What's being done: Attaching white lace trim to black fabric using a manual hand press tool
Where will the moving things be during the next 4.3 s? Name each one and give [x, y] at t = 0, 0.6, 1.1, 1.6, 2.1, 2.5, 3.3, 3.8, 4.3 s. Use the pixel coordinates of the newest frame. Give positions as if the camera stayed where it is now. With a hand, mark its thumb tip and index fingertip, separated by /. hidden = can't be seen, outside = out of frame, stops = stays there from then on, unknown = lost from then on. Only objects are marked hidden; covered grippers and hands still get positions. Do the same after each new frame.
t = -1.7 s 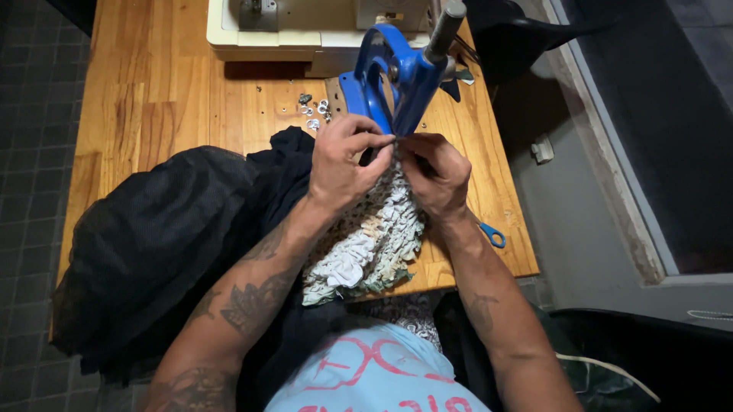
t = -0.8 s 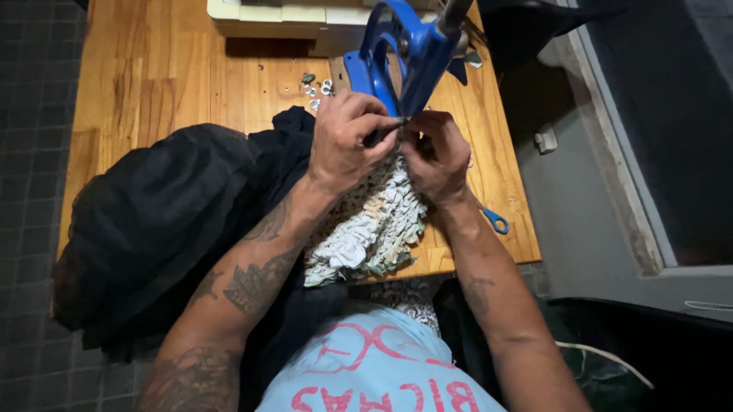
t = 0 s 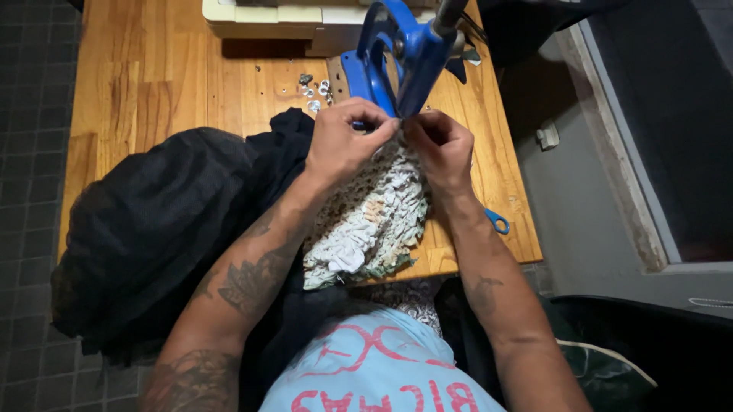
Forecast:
small silver scissors: [470, 161] [470, 161] [470, 161] [470, 161] [470, 161] [451, 146] [441, 138] [436, 145] [429, 129]
left hand: [395, 122]/[391, 125] [392, 122]/[389, 120] [391, 129]/[386, 127] [394, 137]/[399, 121] [395, 131]/[416, 116] [388, 129]/[411, 116] [395, 131]/[407, 115] [391, 130]/[404, 112] [391, 129]/[405, 110]
right hand: [403, 122]/[406, 124] [401, 125]/[403, 133] [407, 126]/[406, 133] [402, 129]/[402, 132] [405, 133]/[409, 138] [449, 157]/[459, 148] [439, 139]/[440, 139] [437, 156]/[439, 149] [447, 128]/[439, 127]

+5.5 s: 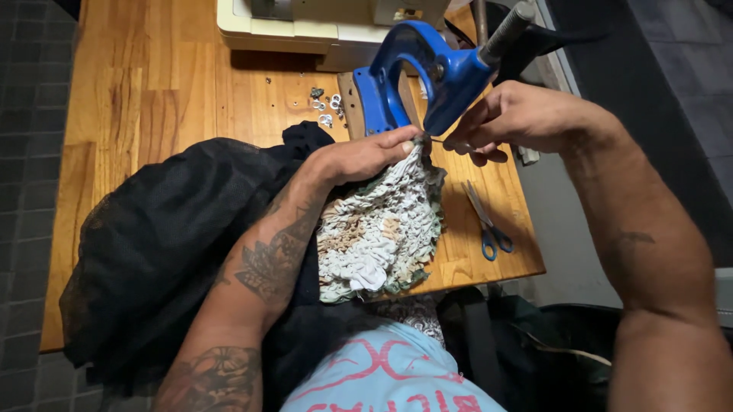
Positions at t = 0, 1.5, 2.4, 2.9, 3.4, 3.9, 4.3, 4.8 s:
white lace fabric piece: [381, 227] [380, 226] [373, 230] [366, 230] [367, 229] [367, 231] [369, 231] [378, 227]
small silver scissors: [451, 143] [443, 145] [428, 164] [419, 167] [418, 166] [421, 165] [425, 166] [449, 163]
right hand: [467, 147]/[462, 150] [454, 140]/[453, 154] [432, 183]/[421, 165] [422, 181]/[413, 160] [417, 181]/[414, 157] [422, 178]/[412, 156] [428, 178]/[415, 158] [448, 182]/[447, 166]

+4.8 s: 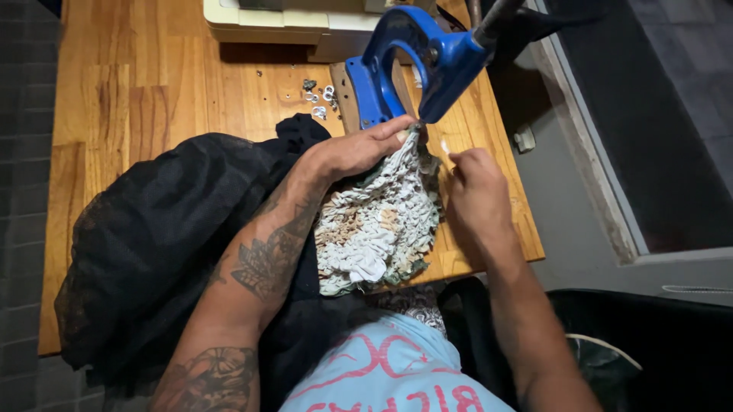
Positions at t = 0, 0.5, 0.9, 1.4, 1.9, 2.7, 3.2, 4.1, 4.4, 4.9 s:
left hand: [410, 138]/[420, 119] [409, 139]/[416, 120] [411, 139]/[416, 119] [427, 119]/[431, 118] [405, 124]/[416, 129] [410, 130]/[420, 131] [410, 127]/[420, 126] [409, 130]/[420, 130] [406, 128]/[418, 130] [409, 126]/[407, 135]
right hand: [447, 171]/[446, 156] [438, 152]/[428, 142] [413, 126]/[423, 129] [415, 133]/[421, 130] [424, 139]/[420, 133] [423, 136]/[423, 131] [420, 143]/[417, 140] [425, 144]/[420, 135] [423, 137]/[423, 131] [425, 131]/[429, 127]

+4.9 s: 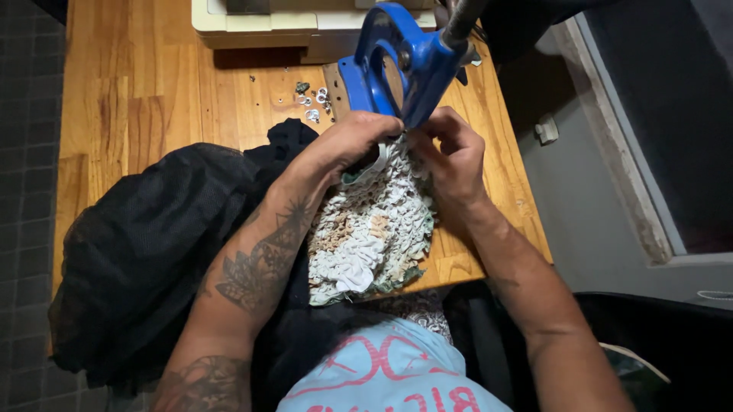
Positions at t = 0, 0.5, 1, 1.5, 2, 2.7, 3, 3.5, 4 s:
left hand: [400, 127]/[400, 135] [395, 127]/[401, 129] [392, 127]/[395, 130] [392, 128]/[403, 127] [397, 128]/[407, 127] [397, 135]/[411, 131] [398, 130]/[410, 129] [393, 129]/[397, 132] [397, 150]/[396, 134]
right hand: [409, 134]/[414, 130] [410, 130]/[409, 119] [401, 126]/[399, 114] [408, 134]/[406, 119] [402, 131]/[401, 119] [399, 134]/[398, 118] [403, 137]/[400, 124] [398, 143]/[407, 128] [402, 139]/[417, 132]

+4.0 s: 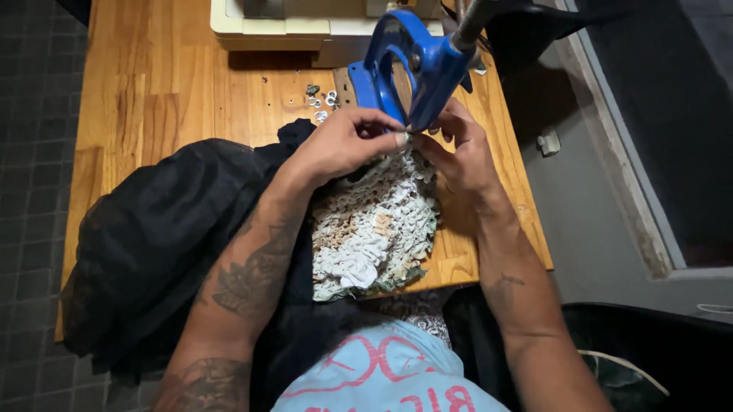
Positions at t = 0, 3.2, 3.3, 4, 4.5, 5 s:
hand press lever with blue grip: hidden [561, 28] [561, 25] [588, 57] [596, 115] [579, 115]
right hand: [408, 139]/[422, 133] outside outside outside outside/[713, 180] [731, 231]/[682, 179]

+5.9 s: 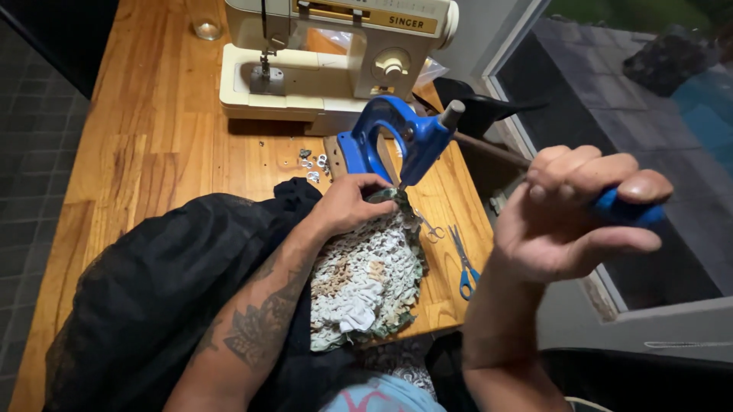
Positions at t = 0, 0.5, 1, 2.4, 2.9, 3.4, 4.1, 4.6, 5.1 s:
hand press lever with blue grip: [531, 167] [506, 61] [435, 44] [437, 54] stops
right hand: [648, 241]/[619, 195] [542, 32]/[536, 21] [468, 53]/[455, 29] [397, 194]/[407, 190] stops

